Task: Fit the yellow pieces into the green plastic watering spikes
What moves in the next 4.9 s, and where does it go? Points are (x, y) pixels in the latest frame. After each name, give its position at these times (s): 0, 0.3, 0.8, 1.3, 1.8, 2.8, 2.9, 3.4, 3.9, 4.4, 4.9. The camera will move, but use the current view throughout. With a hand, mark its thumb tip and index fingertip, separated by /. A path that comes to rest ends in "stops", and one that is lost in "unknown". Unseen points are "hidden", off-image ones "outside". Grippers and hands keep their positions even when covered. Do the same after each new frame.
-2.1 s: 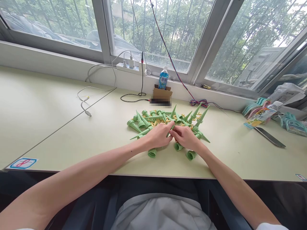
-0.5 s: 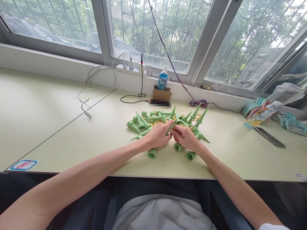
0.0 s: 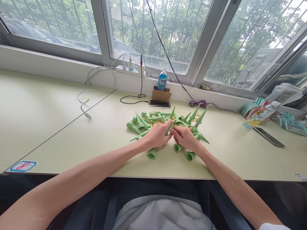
green plastic watering spike: (169, 128) (169, 127) (168, 128) (168, 127) (168, 128) (167, 122) (167, 122) (169, 123) (187, 115) (190, 114) (182, 119)
left hand: (171, 133)/(174, 126) (171, 131)/(174, 123) (173, 131)/(174, 123) (171, 131)/(173, 122) (172, 131)/(173, 123) (172, 125)/(169, 118) (171, 126)/(168, 119) (176, 124)/(172, 119) (173, 122)/(171, 120) (174, 135)/(176, 136) (169, 129)/(171, 130)
right hand: (171, 129)/(177, 138) (171, 128)/(174, 133) (172, 126)/(176, 135) (172, 127)/(173, 132) (172, 126)/(175, 134) (173, 126)/(172, 122) (171, 130)/(170, 124) (170, 131)/(168, 127) (183, 118)/(182, 119) (185, 118)/(187, 116) (180, 122)/(181, 122)

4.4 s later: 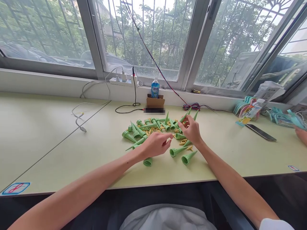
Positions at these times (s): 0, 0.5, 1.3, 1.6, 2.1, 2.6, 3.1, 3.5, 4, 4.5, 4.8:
green plastic watering spike: (184, 118) (177, 123) hidden hidden hidden hidden hidden hidden hidden hidden hidden
green plastic watering spike: hidden hidden hidden (152, 126) (160, 126) (163, 126) (149, 116) (152, 117) (155, 121) (159, 125) (160, 128)
small yellow plastic piece: hidden hidden hidden hidden hidden hidden hidden hidden (159, 141) (165, 127) (166, 127)
green plastic watering spike: (188, 158) (188, 158) (188, 158) (188, 158) (188, 158) (188, 158) (183, 165) stops
left hand: (170, 141)/(173, 141) (165, 135)/(167, 135) (152, 129)/(153, 127) (152, 128)/(154, 127) (165, 126)/(162, 129) (166, 123)/(163, 126) (154, 114)/(151, 122) (156, 116)/(153, 124) (159, 118)/(154, 125) (161, 120)/(157, 127) (163, 123)/(158, 130)
right hand: (179, 122)/(181, 121) (175, 126)/(177, 126) (179, 123)/(180, 122) (172, 128)/(172, 128) (166, 135)/(164, 129) (165, 133)/(164, 128) (156, 147)/(153, 142) (153, 151)/(148, 151) (161, 142)/(160, 143) (167, 131)/(163, 128) (169, 128)/(168, 126)

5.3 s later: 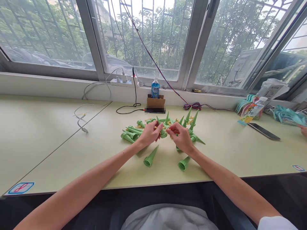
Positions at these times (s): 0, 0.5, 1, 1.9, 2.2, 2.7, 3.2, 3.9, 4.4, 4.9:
green plastic watering spike: (162, 129) (162, 130) (162, 129) (163, 131) (164, 131) (165, 132) (167, 127) (166, 135) (167, 130) (166, 129)
small yellow plastic piece: (166, 129) (165, 130) (166, 128) (166, 128) (168, 128) (168, 129) stops
left hand: (165, 124)/(160, 130) (166, 126)/(160, 131) (166, 126)/(161, 130) (166, 127)/(161, 132) (166, 128)/(160, 133) (167, 128)/(159, 134) (167, 129)/(165, 127) (169, 128)/(165, 129) (169, 127)/(164, 125) (164, 120)/(164, 140)
right hand: (167, 129)/(169, 131) (166, 131)/(170, 133) (168, 129)/(172, 133) (167, 129)/(171, 136) (169, 127)/(173, 137) (169, 128)/(172, 137) (174, 124)/(176, 133) (171, 126)/(174, 134) stops

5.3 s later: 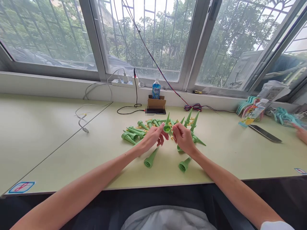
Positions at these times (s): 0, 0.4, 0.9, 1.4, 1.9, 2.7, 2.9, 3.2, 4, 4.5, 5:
left hand: (166, 123)/(168, 140) (168, 125)/(167, 139) (171, 131)/(168, 134) (172, 132)/(167, 133) stops

